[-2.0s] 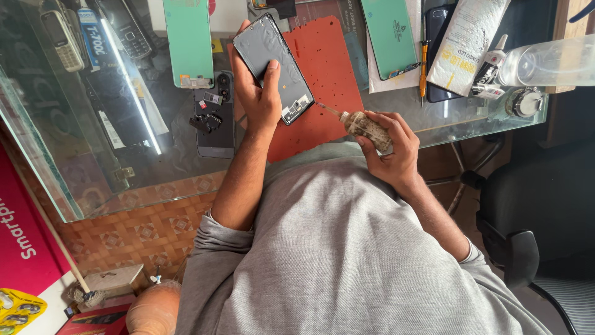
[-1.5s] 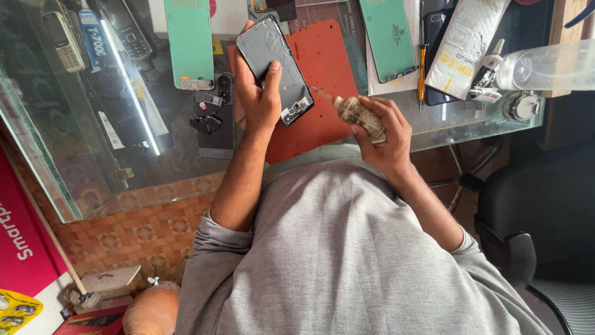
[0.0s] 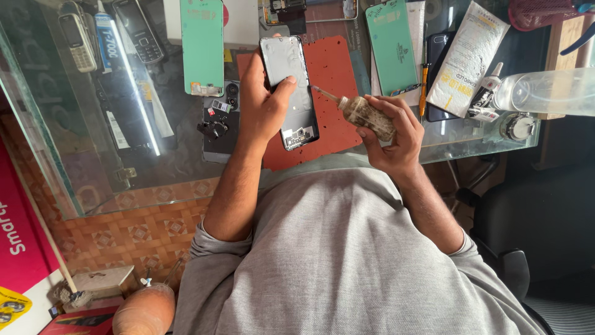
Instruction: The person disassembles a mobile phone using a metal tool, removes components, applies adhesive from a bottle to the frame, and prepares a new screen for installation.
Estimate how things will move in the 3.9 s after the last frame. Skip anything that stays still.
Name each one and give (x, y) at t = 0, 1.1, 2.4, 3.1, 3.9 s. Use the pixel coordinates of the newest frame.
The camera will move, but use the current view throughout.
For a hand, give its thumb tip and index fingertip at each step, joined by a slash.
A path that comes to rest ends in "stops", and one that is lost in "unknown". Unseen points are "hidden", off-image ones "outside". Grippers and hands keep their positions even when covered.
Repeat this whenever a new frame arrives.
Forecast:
grey phone frame: (289, 92) (292, 90) (282, 72) (287, 77) (288, 82)
dirty squeeze bottle with nozzle: (366, 116) (368, 122) (468, 140) (452, 129) (452, 129)
left hand: (289, 79)/(280, 37) (293, 77)/(285, 35) (277, 67)/(249, 36) (284, 69)/(262, 36) (284, 71)/(270, 41)
right hand: (354, 126)/(372, 99) (358, 134)/(376, 106) (453, 136)/(482, 126) (389, 143)/(389, 127) (329, 122)/(321, 121)

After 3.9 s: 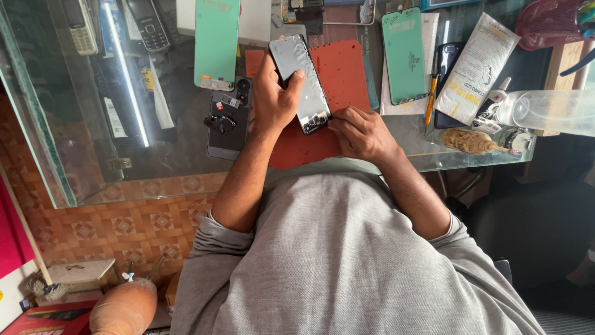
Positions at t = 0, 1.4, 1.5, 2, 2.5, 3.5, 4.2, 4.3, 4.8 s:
left hand: (297, 73)/(287, 41) (300, 73)/(289, 40) (300, 73)/(289, 39) (300, 75)/(290, 40) (300, 74)/(289, 43) (302, 73)/(293, 49) stops
right hand: (338, 127)/(332, 125) (530, 118)/(592, 115) (528, 97)/(572, 49) (351, 112)/(347, 96) (327, 134)/(328, 128) (323, 136)/(321, 128) (336, 124)/(339, 118) (331, 127)/(334, 121) (322, 135)/(324, 133)

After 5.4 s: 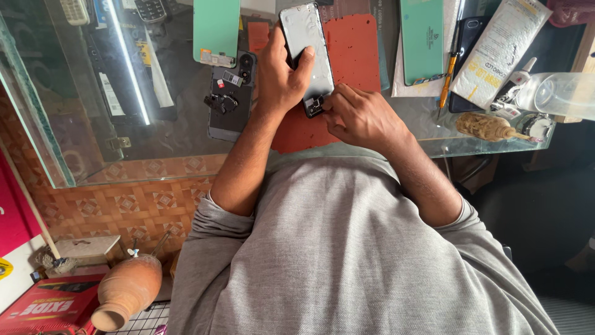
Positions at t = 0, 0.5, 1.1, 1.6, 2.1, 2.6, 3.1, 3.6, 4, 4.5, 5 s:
left hand: (309, 49)/(299, 27) (310, 48)/(298, 26) (307, 49)/(296, 28) (311, 48)/(301, 33) (310, 51)/(301, 38) (309, 52)/(300, 40) (312, 50)/(303, 32) stops
right hand: (331, 116)/(334, 111) (331, 111)/(335, 107) (353, 105)/(352, 96) (330, 115)/(332, 111) (332, 111)/(339, 109) (402, 64)/(414, 59) (342, 111)/(340, 105) (347, 108)/(350, 106) (340, 106)/(347, 104) (345, 101)/(352, 103) (356, 99)/(348, 81)

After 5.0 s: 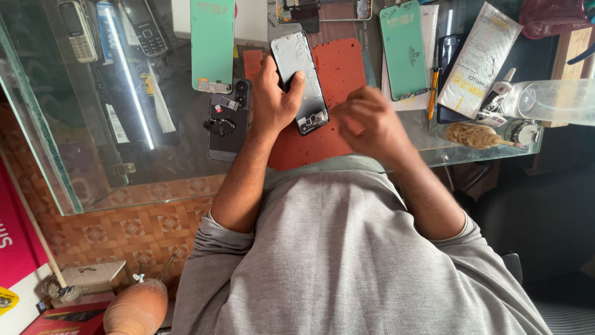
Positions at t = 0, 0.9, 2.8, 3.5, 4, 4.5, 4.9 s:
right hand: (346, 114)/(336, 98) (334, 131)/(342, 128) unknown

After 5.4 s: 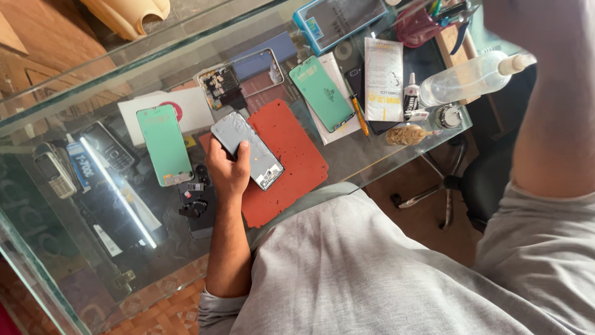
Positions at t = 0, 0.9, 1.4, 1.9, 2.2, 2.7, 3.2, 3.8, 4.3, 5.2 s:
grey phone frame: (247, 151) (247, 156) (247, 163) (248, 163) (248, 163) (247, 162) (247, 162) (248, 163) (248, 162) (246, 154)
metal tweezers: hidden (275, 146) (256, 128) (253, 129) (254, 129) (252, 127) (258, 130) (258, 131) (255, 127) (288, 144)
left hand: (244, 142)/(235, 136) (244, 146)/(224, 117) (245, 154)/(228, 124) (245, 155)/(228, 125) (245, 155)/(228, 125) (246, 154)/(229, 123) (246, 155)/(228, 124) (247, 155)/(229, 124) (245, 152)/(228, 123) (242, 147)/(209, 118)
right hand: outside (289, 159)/(285, 140) (272, 138)/(251, 121) (271, 142)/(249, 125) (271, 141)/(248, 125) (272, 139)/(248, 122) (272, 140)/(248, 124) (271, 139)/(247, 124) (269, 135)/(250, 123) (303, 150)/(279, 136)

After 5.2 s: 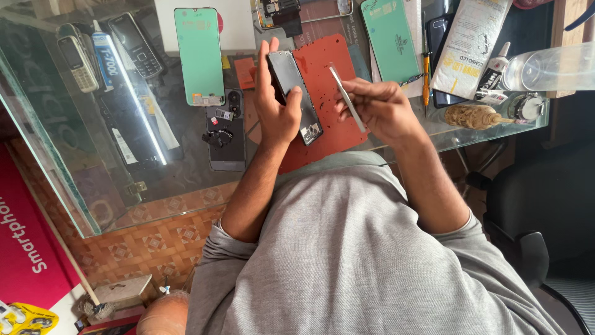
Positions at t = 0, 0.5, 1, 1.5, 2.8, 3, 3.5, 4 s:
metal tweezers: (347, 99) (346, 91) (332, 79) (329, 79) (330, 78) (333, 82) (342, 117) (361, 155)
right hand: (360, 109)/(340, 86) (329, 83)/(330, 77) (313, 65)/(315, 64) (309, 64)/(309, 61) (312, 65)/(314, 62) (314, 71)/(314, 67) (322, 107)/(321, 104) (344, 140)/(340, 128)

